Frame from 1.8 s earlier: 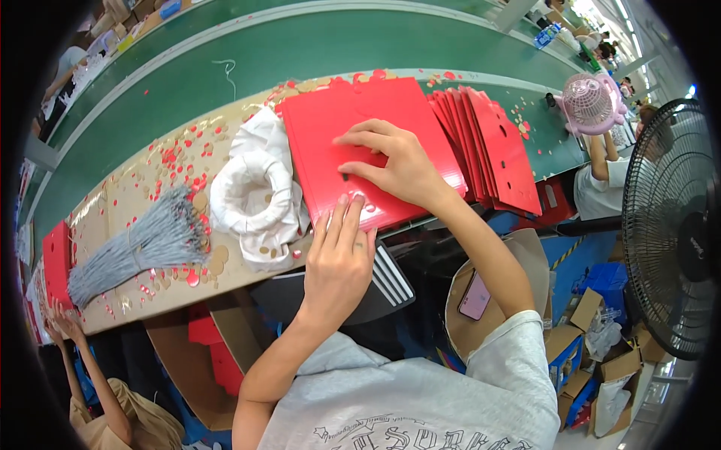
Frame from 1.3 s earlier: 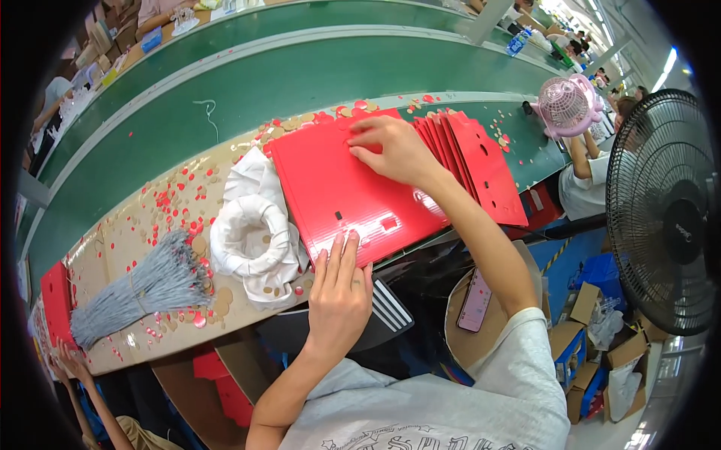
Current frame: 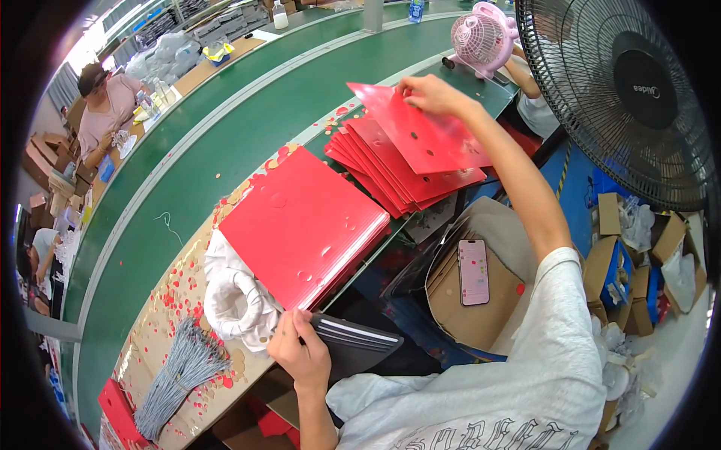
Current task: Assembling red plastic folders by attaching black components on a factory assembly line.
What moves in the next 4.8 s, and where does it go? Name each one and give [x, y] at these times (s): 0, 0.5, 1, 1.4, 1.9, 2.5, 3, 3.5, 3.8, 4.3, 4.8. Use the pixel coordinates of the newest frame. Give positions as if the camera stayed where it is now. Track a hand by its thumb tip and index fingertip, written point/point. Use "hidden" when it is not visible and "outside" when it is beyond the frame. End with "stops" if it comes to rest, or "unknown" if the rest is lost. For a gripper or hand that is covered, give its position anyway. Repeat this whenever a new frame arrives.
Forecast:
black sheet with white adhesive strips: [344, 349] [342, 349] [334, 343] [342, 348] [342, 359] [352, 360] [358, 344] [361, 326] [360, 329] [361, 330] [354, 350]
red glossy folder panel: [422, 129] [418, 152] [413, 149] [413, 149] [413, 149] [413, 149] [413, 149] [413, 149] [413, 149] [413, 149] hidden
red glossy folder panel: [302, 225] [302, 225] [302, 225] [302, 225] [302, 225] [302, 225] [302, 225] [302, 225] [302, 225] [300, 225] [268, 185]
small black adhesive pad: [429, 153] [426, 173] [425, 176] [425, 176] [425, 176] [425, 176] [425, 176] [425, 176] [425, 176] [425, 176] hidden
small black adhesive pad: hidden hidden hidden hidden hidden [344, 321] [301, 257] [291, 260] [291, 260] [289, 261] [265, 234]
left hand: [297, 311]/[305, 322] [298, 296]/[304, 313] [295, 310]/[303, 316] [314, 305]/[320, 307] [319, 315]/[325, 319] [330, 317]/[334, 323] [337, 316]/[329, 316] [335, 307]/[326, 305] [336, 311]/[326, 305] [331, 310]/[323, 305] [323, 337]/[325, 344]
right hand: [404, 99]/[397, 92] [401, 122]/[394, 109] [364, 320]/[334, 288] [346, 314]/[327, 304] [345, 319]/[339, 313] [350, 323]/[339, 310] [306, 252]/[301, 246] [289, 230]/[280, 217] [296, 206]/[278, 192] [274, 187]/[256, 171] [264, 123]/[239, 101]

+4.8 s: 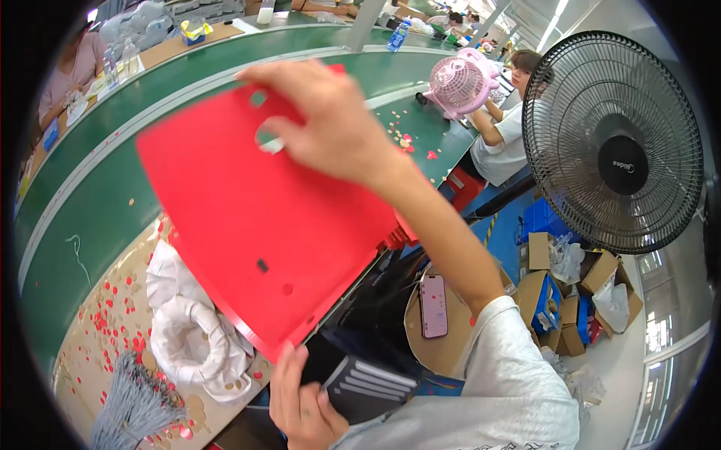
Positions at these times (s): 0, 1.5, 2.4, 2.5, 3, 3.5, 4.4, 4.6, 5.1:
black sheet with white adhesive strips: [351, 394] [364, 391] [351, 379] [343, 374] [343, 359] [344, 365] [342, 365] [343, 364] [345, 356]
red glossy folder panel: [276, 202] [402, 180] stops
small black adhesive pad: [263, 265] [419, 216] [419, 216] [419, 216] [419, 216] [419, 216] [419, 216] [419, 216] hidden
left hand: [316, 383]/[313, 390] [332, 346]/[330, 360] [317, 344]/[310, 347] [312, 344]/[304, 346] [320, 338]/[300, 332] [310, 341]/[302, 339] [310, 340]/[300, 342] [311, 339]/[301, 342] [313, 335]/[304, 335]
right hand: [269, 120]/[252, 82] [361, 359]/[358, 349] [268, 285]/[264, 282] [265, 287]/[261, 284] [262, 245]/[254, 226] [245, 226]/[238, 204] [251, 205]/[239, 183] [253, 210]/[241, 193] [255, 196]/[236, 179]

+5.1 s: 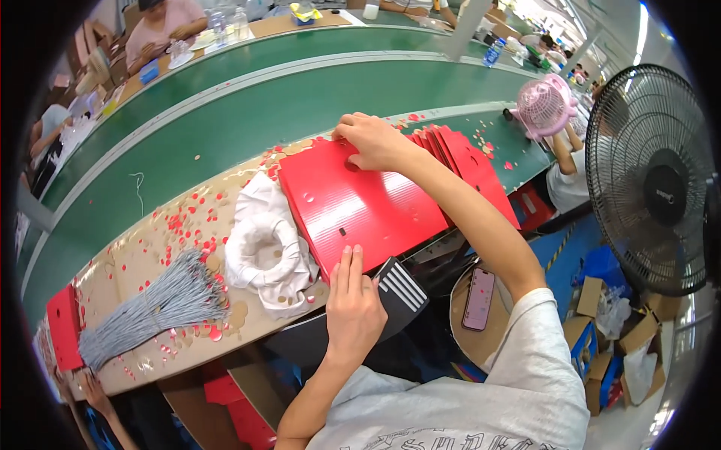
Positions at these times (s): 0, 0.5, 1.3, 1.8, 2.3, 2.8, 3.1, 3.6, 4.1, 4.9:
black sheet with white adhesive strips: [391, 309] [391, 310] [373, 311] [373, 322] [377, 332] [376, 320] [375, 317] [379, 316] [379, 318] [388, 331]
red glossy folder panel: [360, 202] [357, 201] [487, 183] [480, 180] [480, 180] [480, 180] [480, 180] [480, 180] [480, 180] hidden
red glossy folder panel: hidden hidden [352, 201] [352, 201] [352, 201] [352, 201] [352, 201] [352, 201] [344, 193] [479, 183]
small black adhesive pad: [341, 232] [342, 232] [489, 213] [486, 206] [486, 206] [486, 206] [486, 206] [486, 206] hidden hidden
small black adhesive pad: hidden hidden hidden hidden hidden [333, 232] [332, 235] [332, 231] [333, 231] [479, 206]
left hand: [370, 283]/[362, 281] [374, 285]/[364, 283] [343, 264]/[342, 279] [354, 267]/[350, 283] [356, 287]/[350, 296] [359, 286]/[352, 287] [362, 288]/[353, 282] [361, 286]/[354, 288] [363, 288]/[355, 285] [346, 298]/[351, 297]
right hand: [351, 159]/[339, 141] [345, 156]/[332, 132] [481, 147]/[472, 131] [388, 296]/[383, 283] [391, 302]/[391, 292] [337, 229]/[334, 225] [336, 232]/[333, 229] [339, 166]/[330, 141] [341, 131]/[336, 116] [472, 159]/[465, 148]

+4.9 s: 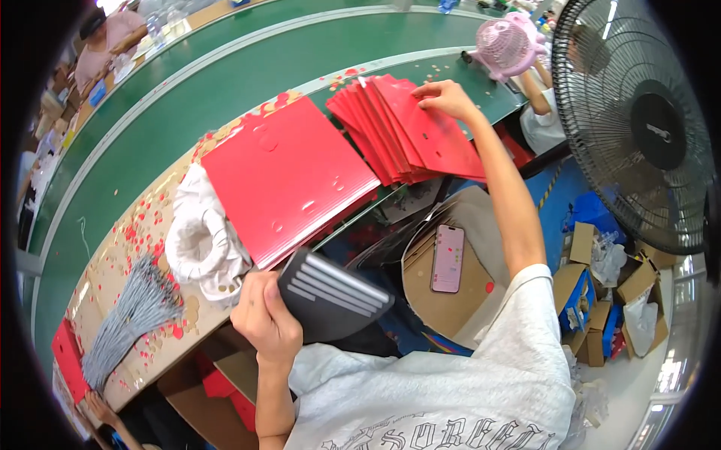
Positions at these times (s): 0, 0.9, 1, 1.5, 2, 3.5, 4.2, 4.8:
black sheet with white adhesive strips: [321, 309] [305, 313] [306, 316] [321, 296] [320, 290] [307, 298] [302, 295] [306, 318]
red glossy folder panel: [287, 178] [287, 178] [287, 178] [287, 178] [287, 178] [421, 65] [388, 129] [388, 129]
small black adhesive pad: hidden hidden hidden [273, 206] [267, 210] [408, 64] [421, 102] [438, 160]
left hand: [268, 278]/[277, 277] [273, 261]/[278, 271] [275, 264]/[279, 272] [298, 256]/[290, 260] [299, 260]/[289, 254] [256, 270]/[264, 274] [266, 247]/[267, 265] [268, 260]/[275, 270]
right hand: [422, 105]/[414, 94] [321, 295]/[316, 283] [323, 297]/[315, 287] [275, 202]/[274, 197] [268, 195]/[262, 181] [419, 27]/[421, 19] [356, 162]/[340, 145] [329, 293]/[315, 281]

